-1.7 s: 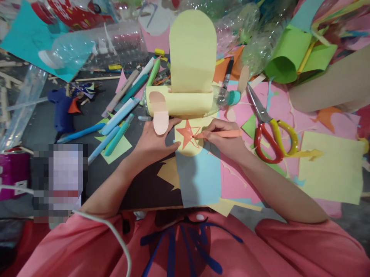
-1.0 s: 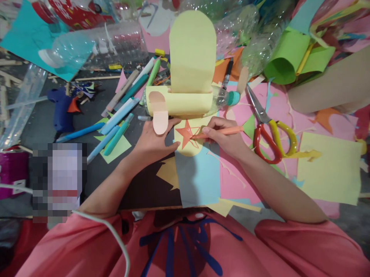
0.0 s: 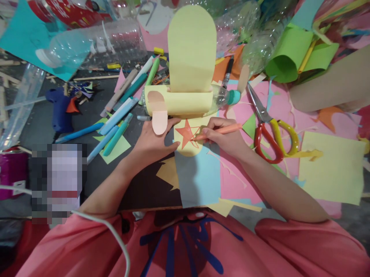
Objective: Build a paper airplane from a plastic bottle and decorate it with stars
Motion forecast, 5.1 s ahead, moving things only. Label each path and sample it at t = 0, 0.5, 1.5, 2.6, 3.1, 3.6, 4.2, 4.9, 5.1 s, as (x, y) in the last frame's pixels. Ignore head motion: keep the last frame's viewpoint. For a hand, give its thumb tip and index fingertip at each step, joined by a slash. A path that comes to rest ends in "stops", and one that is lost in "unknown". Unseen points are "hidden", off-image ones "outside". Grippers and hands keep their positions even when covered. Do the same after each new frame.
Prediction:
right hand: (198, 131)/(210, 139) (199, 131)/(211, 139) (200, 132)/(212, 139) (202, 129)/(210, 137) (203, 129)/(211, 137) (205, 135)/(215, 141) (196, 133)/(206, 140) (203, 128)/(216, 136) (203, 119)/(202, 126)

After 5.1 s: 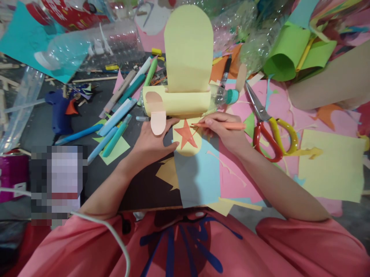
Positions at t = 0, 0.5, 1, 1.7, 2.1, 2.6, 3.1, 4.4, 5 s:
right hand: (201, 119)/(201, 126) (196, 125)/(196, 130) (200, 124)/(203, 131) (197, 124)/(199, 130) (202, 127)/(203, 133) (199, 125)/(201, 130) (203, 122)/(204, 128) (204, 124)/(204, 129) (208, 122)/(206, 128)

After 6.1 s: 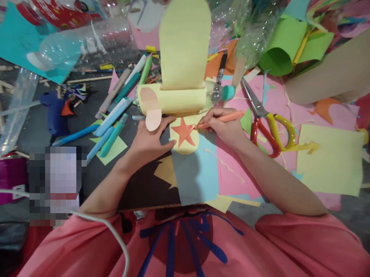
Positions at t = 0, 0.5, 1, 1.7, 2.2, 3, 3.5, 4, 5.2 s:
orange marker: (221, 119) (221, 120) (219, 120) (222, 119) (221, 119) (249, 87) (229, 87) (192, 126) (238, 110)
bottle airplane with yellow paper wings: (183, 95) (182, 96) (183, 96) (182, 96) (183, 96) (186, 97) (187, 54) (173, 69) (177, 106)
left hand: (172, 139)/(174, 120) (172, 139)/(174, 120) (172, 140)/(174, 120) (172, 139)/(174, 120) (172, 139)/(174, 120) (173, 140)/(176, 120) (144, 127)/(157, 126) (179, 139)/(166, 101) (139, 104)/(129, 90)
right hand: (202, 121)/(204, 127) (202, 121)/(204, 127) (201, 120)/(202, 125) (203, 120)/(203, 125) (204, 120)/(203, 126) (216, 106)/(220, 97) (193, 96)/(220, 86) (166, 123)/(177, 123) (218, 103)/(224, 91)

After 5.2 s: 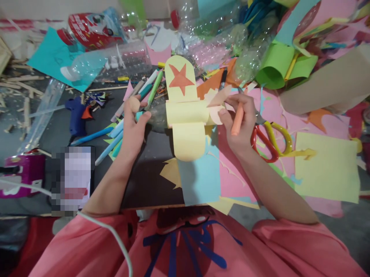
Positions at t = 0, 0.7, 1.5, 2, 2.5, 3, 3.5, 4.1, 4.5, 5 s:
orange marker: (238, 117) (231, 115) (260, 142) (206, 138) (211, 136) (198, 136) (202, 137) (213, 135) (216, 135) (223, 135)
left hand: (151, 110)/(142, 98) (173, 131)/(174, 117) (176, 136)/(178, 124) (182, 144)/(181, 125) (183, 146)/(181, 128) stops
right hand: (220, 110)/(226, 101) (211, 114)/(217, 98) (246, 130)/(227, 122) (189, 137)/(186, 136) (192, 132)/(189, 135) (183, 137)/(184, 138) (187, 136)/(190, 140) (198, 133)/(203, 140) (203, 132)/(208, 140) (206, 130)/(210, 138)

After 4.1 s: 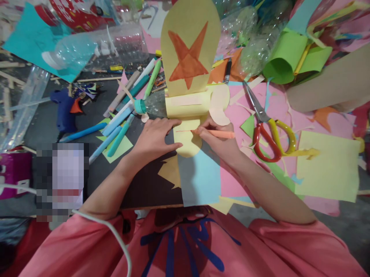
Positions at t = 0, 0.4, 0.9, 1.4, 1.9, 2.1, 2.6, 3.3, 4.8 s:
orange marker: (214, 133) (218, 133) (225, 134) (224, 138) (221, 140) (219, 143) (212, 151) (206, 158) (207, 133)
right hand: (198, 131)/(203, 138) (203, 130)/(209, 138) (207, 127)/(211, 137) (205, 132)/(205, 140) (203, 135)/(202, 140) (201, 138)/(201, 144) (195, 145)/(194, 152) (189, 152)/(187, 157) (194, 131)/(191, 127)

